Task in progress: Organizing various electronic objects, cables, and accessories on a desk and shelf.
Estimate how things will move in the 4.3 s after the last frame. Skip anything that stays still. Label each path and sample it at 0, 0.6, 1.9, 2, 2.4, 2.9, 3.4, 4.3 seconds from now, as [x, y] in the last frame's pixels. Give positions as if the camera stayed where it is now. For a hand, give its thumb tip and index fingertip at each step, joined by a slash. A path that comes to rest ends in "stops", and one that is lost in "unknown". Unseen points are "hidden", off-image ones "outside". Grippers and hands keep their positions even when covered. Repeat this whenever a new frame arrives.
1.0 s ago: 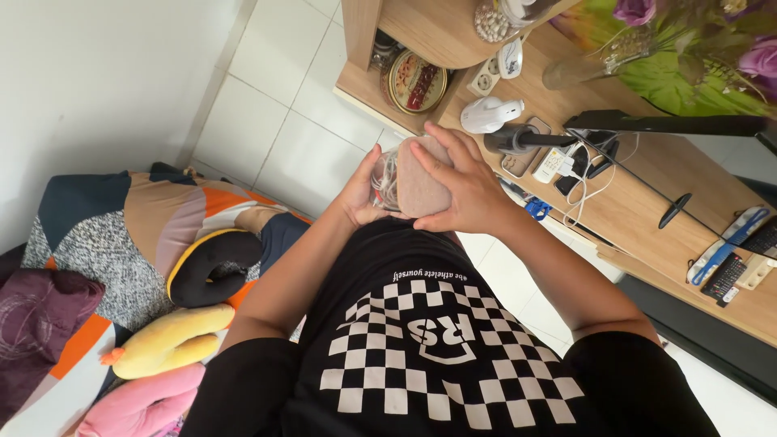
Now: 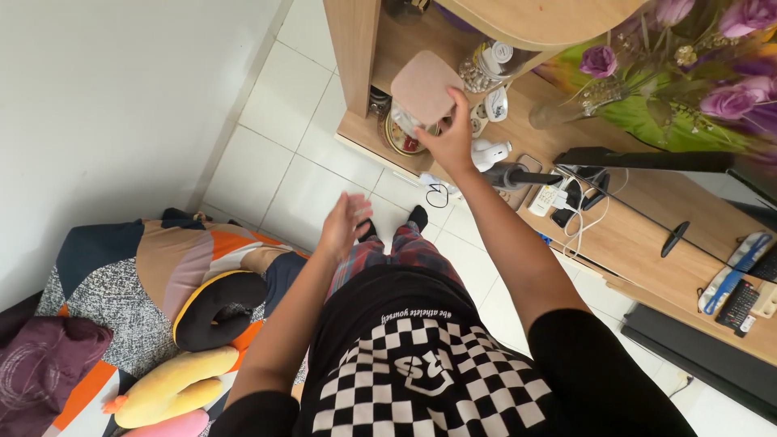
clear container with pink lid: [424, 93] [402, 50] [368, 34] stops
white charger with cable: [571, 204] [571, 204] [571, 204] [571, 204] [571, 204] [571, 204] [569, 204] [598, 283]
left hand: [343, 195]/[364, 197] [358, 214]/[375, 218] [422, 220]/[427, 222] [430, 224]/[434, 225] [447, 242]/[451, 241] [511, 289]/[510, 285] [502, 288]/[497, 286] [556, 297]/[556, 289]
right hand: [415, 130]/[447, 90] [397, 89]/[423, 40] [481, 240]/[479, 236] [485, 241]/[484, 237] [518, 253]/[523, 246] [564, 241]/[576, 232] [567, 215]/[590, 207] [609, 292]/[604, 285]

